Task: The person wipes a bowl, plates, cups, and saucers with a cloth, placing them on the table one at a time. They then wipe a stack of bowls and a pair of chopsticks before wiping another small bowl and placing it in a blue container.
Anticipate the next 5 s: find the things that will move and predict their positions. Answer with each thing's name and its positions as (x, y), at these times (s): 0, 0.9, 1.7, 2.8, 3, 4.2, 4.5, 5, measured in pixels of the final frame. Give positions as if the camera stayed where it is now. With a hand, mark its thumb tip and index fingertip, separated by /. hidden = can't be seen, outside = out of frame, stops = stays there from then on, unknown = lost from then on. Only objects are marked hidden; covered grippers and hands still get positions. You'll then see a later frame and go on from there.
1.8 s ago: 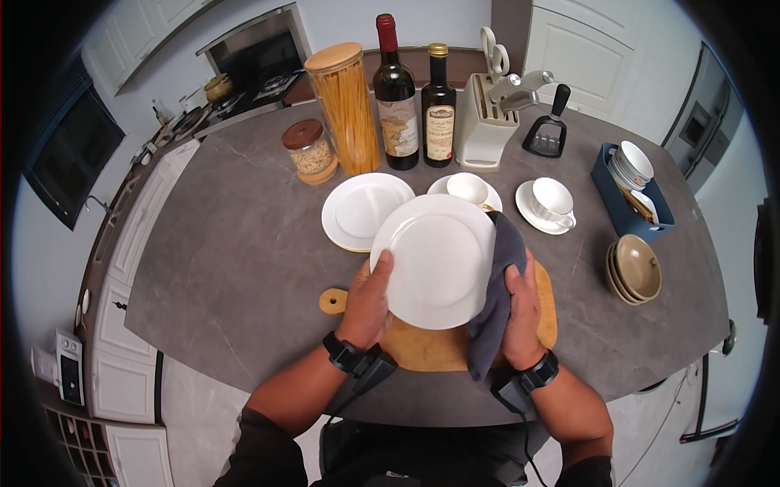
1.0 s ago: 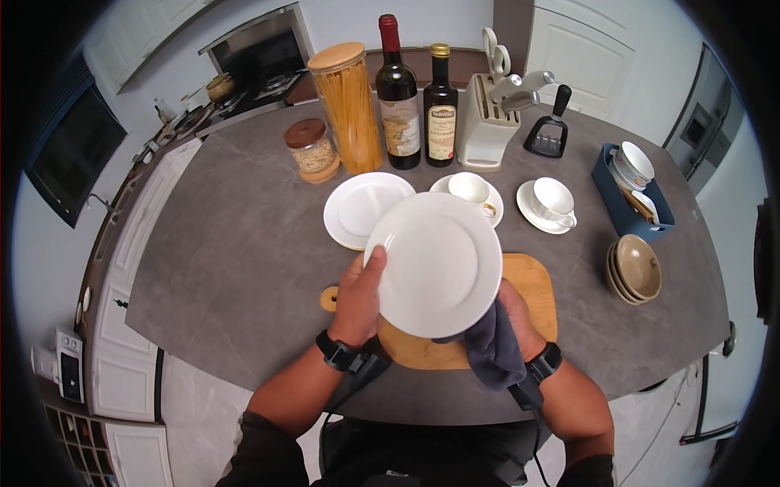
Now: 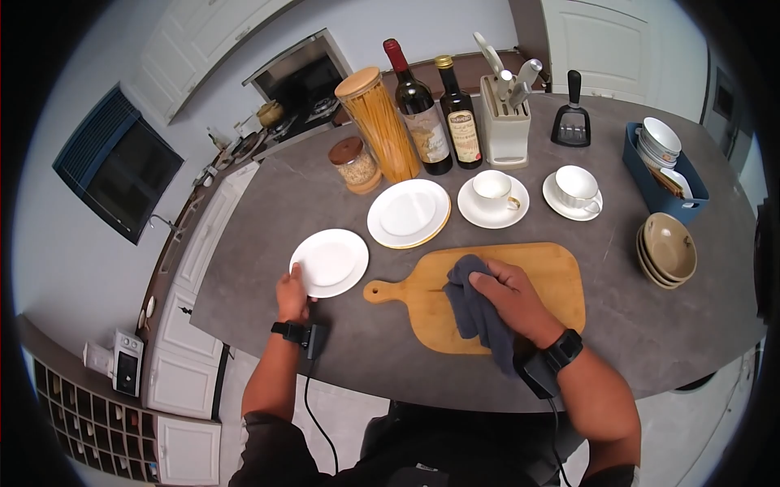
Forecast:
white plate: (408, 213) (408, 213) (408, 213) (402, 212) (398, 212) (489, 272) stops
dark gray cloth: (477, 307) (477, 309) (482, 309) (483, 311) (481, 310) (516, 242) (495, 242) (460, 278)
left hand: (296, 263)/(307, 270) (302, 263)/(289, 271) (387, 225)/(370, 235) (373, 214)/(367, 224) (365, 211)/(366, 219) (455, 280)/(469, 254) (464, 292)/(482, 263) (455, 291)/(475, 265)
right hand: (475, 275)/(464, 279) (473, 281)/(466, 283) (475, 283)/(469, 287) (473, 285)/(468, 288) (473, 285)/(468, 288) (514, 254)/(518, 235) (499, 269)/(497, 247) (471, 305)/(465, 290)

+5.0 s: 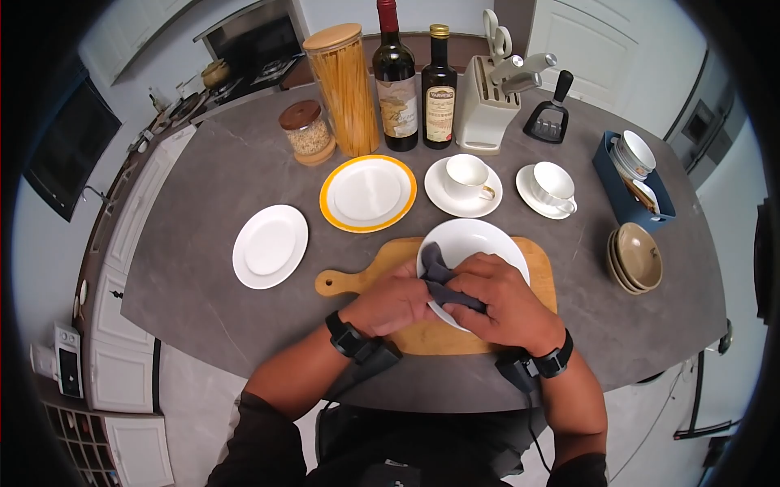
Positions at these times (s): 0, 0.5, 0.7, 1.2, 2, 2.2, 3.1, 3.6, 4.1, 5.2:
white plate: (473, 274) (464, 266) (469, 275) (471, 280) (472, 273) (467, 272) (474, 283) (471, 271) (476, 287) (457, 242)
dark gray cloth: (445, 280) (492, 269) (499, 247) (427, 250) (453, 310) (485, 266) (453, 276) (472, 308) (498, 237) (518, 227)
left hand: (433, 291)/(454, 262) (431, 283)/(453, 251) (433, 292)/(458, 256) (433, 296)/(459, 272) (431, 278)/(455, 266) (432, 281)/(459, 260) (428, 284)/(456, 270) (435, 277)/(459, 265) (438, 295)/(465, 269) (432, 274)/(448, 241)
right hand: (457, 311)/(452, 294) (491, 287)/(504, 283) (493, 261)/(506, 259) (438, 284)/(433, 255) (456, 343)/(471, 330) (488, 291)/(504, 285) (450, 305)/(432, 283) (496, 323)/(480, 318) (511, 251)/(505, 238) (510, 240)/(525, 208)

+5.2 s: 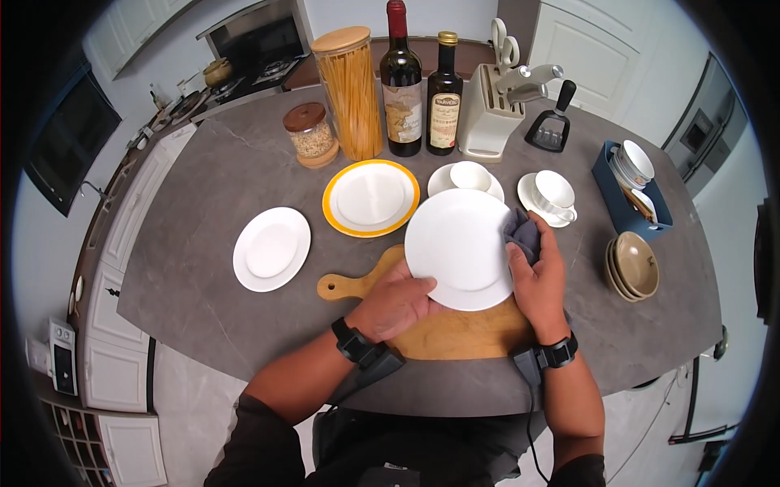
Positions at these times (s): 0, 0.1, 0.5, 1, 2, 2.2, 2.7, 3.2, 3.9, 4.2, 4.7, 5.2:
white plate: (462, 248) (457, 243) (458, 244) (444, 239) (454, 248) (449, 246) (452, 255) (451, 254) (447, 243) (444, 238) (469, 261) (464, 258)
dark gray cloth: (522, 235) (519, 236) (521, 253) (501, 276) (515, 283) (507, 282) (516, 278) (514, 282) (503, 295) (488, 308) (536, 222) (494, 210)
left hand: (438, 279)/(453, 247) (437, 276)/(449, 242) (434, 267)/(444, 239) (413, 245)/(429, 232) (402, 246)/(429, 247) (409, 246)/(429, 244) (412, 248)/(431, 251) (406, 241)/(429, 237) (395, 236)/(421, 231) (390, 233)/(420, 230) (416, 249)/(434, 244) (412, 244)/(425, 234)
right hand: (514, 248)/(528, 216) (508, 247)/(526, 218) (506, 252)/(510, 229) (492, 258)/(479, 238) (497, 260)/(487, 249) (490, 255)/(481, 246) (493, 255)/(484, 247) (495, 252)/(485, 244) (503, 252)/(478, 248) (497, 271)/(469, 262) (544, 230)/(512, 225) (505, 259)/(483, 251)

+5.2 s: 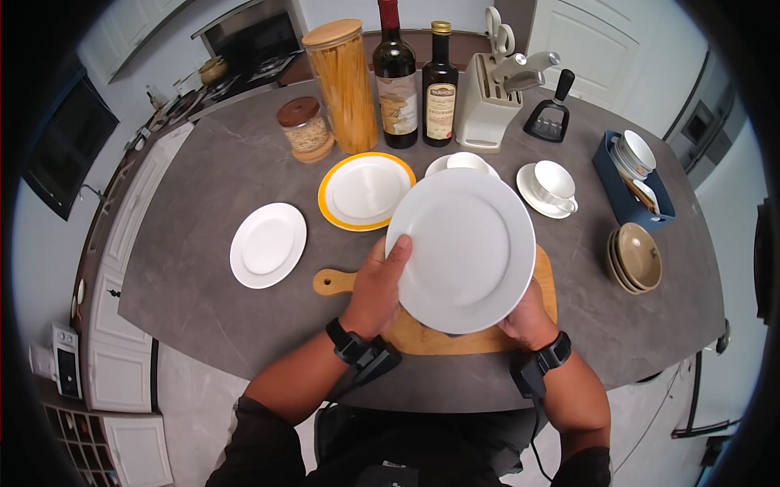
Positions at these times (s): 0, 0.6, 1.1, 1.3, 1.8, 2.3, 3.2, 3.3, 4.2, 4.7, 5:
white plate: (461, 251) (481, 268) (450, 240) (467, 258) (459, 251) (479, 279) (434, 248) (432, 246) (253, 258) (266, 248) (266, 244)
dark gray cloth: (490, 201) (442, 190) (448, 329) (511, 184) (492, 189) (476, 193) (490, 313) (487, 315) (468, 300) stops
left hand: (406, 237)/(421, 227) (425, 249)/(444, 251) (393, 230)/(409, 229) (411, 242)/(425, 240) (403, 236)/(420, 229) (430, 256)/(438, 259) (386, 229)/(399, 230) (383, 230)/(394, 234) (220, 255)/(225, 269) (238, 247)/(233, 272) (239, 235)/(217, 245)
right hand: (503, 251)/(480, 243) (503, 266)/(495, 245) (525, 251)/(490, 238) (545, 238)/(513, 221) (511, 259)/(486, 248) (530, 259)/(508, 244) (516, 234)/(493, 233) (503, 241)/(486, 249) (491, 252)/(486, 264) stops

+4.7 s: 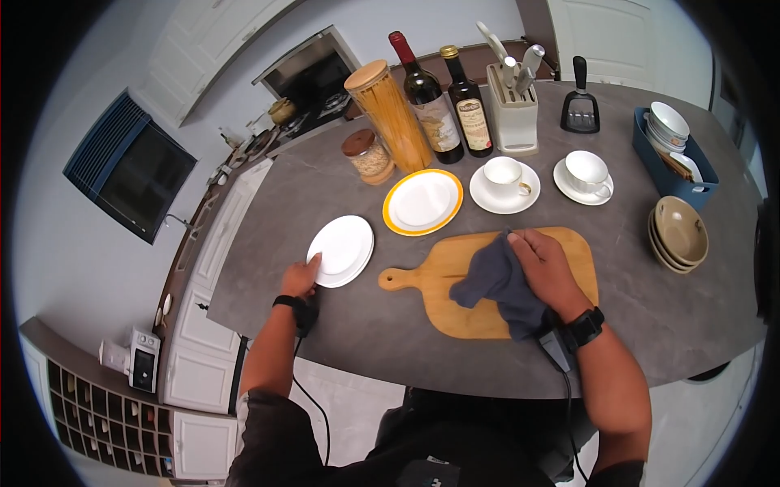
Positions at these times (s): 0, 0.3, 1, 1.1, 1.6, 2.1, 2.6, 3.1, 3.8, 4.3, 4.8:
yellow-rimmed white plate: (423, 202) (423, 202) (423, 202) (424, 202) (421, 202) (458, 237) (484, 264) (493, 268) (487, 261) (487, 263) (476, 262)
dark gray cloth: (500, 285) (500, 282) (503, 285) (504, 285) (508, 284) (544, 241) (473, 232) (451, 254) (491, 228) (443, 222) (440, 266)
left hand: (318, 254)/(314, 276) (318, 244)/(300, 254) (403, 207)/(389, 213) (400, 209)/(389, 212) (394, 205)/(397, 208) (416, 241)/(433, 233) (450, 268)/(468, 255) (442, 260)/(463, 252) (450, 265)/(472, 251) (449, 268)/(470, 255) (434, 260)/(458, 254)
right hand: (512, 238)/(512, 246) (512, 237)/(513, 247) (500, 259)/(505, 248) (498, 266)/(504, 248) (509, 254)/(509, 248) (564, 202)/(558, 195) (493, 268)/(491, 241) (472, 303)/(461, 276) (502, 246)/(513, 241) (458, 253)/(453, 231) (459, 308)/(442, 285)

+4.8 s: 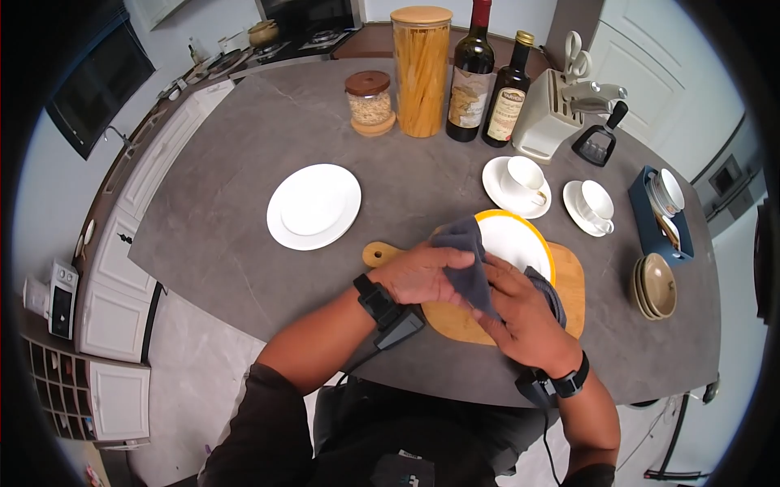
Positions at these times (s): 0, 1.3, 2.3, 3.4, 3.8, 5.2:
yellow-rimmed white plate: (500, 267) (505, 265) (504, 262) (506, 258) (506, 259) (509, 242)
dark gray cloth: (470, 265) (511, 222) (508, 267) (504, 281) (527, 255) (555, 202)
left hand: (467, 257)/(489, 256) (474, 264)/(496, 253) (477, 259)/(495, 253) (474, 260)/(493, 249) (476, 262)/(495, 250) (471, 244)/(485, 231)
right hand: (482, 318)/(470, 288) (515, 249)/(518, 216) (520, 305)/(515, 284) (507, 300)/(523, 302) (522, 272)/(539, 274) (585, 233)/(567, 214)

